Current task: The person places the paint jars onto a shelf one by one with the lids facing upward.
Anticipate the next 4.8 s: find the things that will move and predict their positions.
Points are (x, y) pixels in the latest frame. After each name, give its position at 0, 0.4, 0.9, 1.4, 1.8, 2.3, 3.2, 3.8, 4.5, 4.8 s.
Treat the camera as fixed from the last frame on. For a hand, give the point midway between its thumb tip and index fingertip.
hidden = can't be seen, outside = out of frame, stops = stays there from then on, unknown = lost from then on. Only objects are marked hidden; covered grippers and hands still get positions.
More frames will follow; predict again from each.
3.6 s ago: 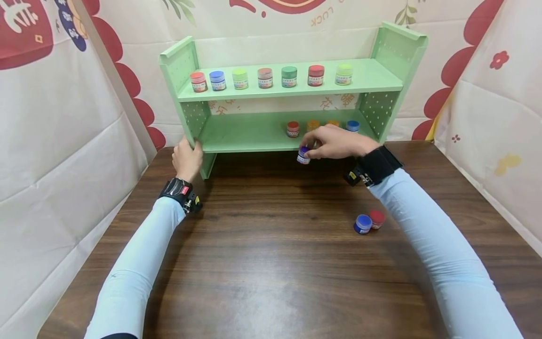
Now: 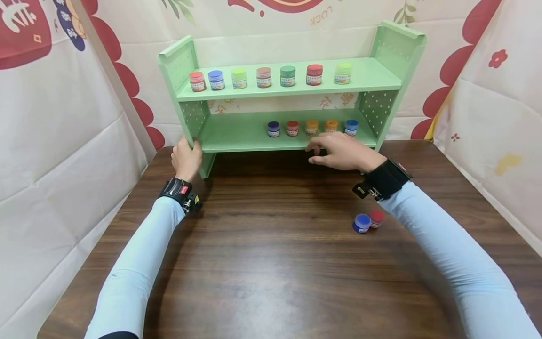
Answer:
blue-lidded paint jar: (362, 223) (362, 223) (362, 223) (360, 222) (356, 215) (352, 203) (350, 200) stops
right hand: (316, 157) (340, 178) (362, 206) (367, 216) (363, 209) (359, 199) (358, 202) (356, 200) (358, 194) (358, 193)

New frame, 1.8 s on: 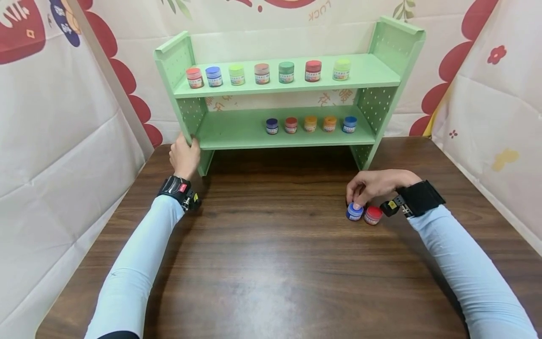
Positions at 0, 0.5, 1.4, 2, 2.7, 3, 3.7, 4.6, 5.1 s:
blue-lidded paint jar: (355, 212) (350, 200) (348, 197) (348, 196) (348, 195) (348, 194) (322, 169) (256, 133) (252, 130)
right hand: (361, 206) (358, 196) (357, 199) (355, 197) (357, 191) (357, 191) (329, 167) (262, 130) (257, 126)

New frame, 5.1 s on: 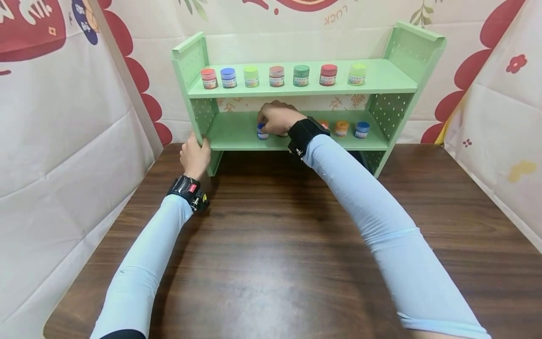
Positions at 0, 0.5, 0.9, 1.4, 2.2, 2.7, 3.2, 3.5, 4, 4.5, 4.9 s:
right hand: (269, 128) (271, 129) (269, 123) (294, 143) (343, 190) (357, 197) (376, 207) (381, 210) (377, 210) (383, 214) (386, 217)

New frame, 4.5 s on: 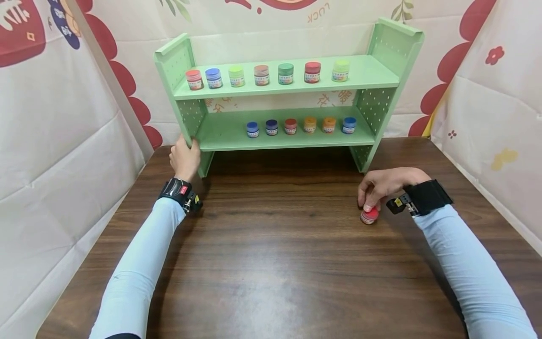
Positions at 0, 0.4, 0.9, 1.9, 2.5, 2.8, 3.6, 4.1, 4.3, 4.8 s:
red-lidded paint jar: (369, 215) (368, 214) (356, 201) (336, 194) (269, 146) (246, 139) (239, 137) (233, 132) stops
right hand: (372, 208) (374, 211) (363, 201) (344, 190) (277, 145) (251, 135) (245, 135) (242, 129) (241, 130) (251, 147)

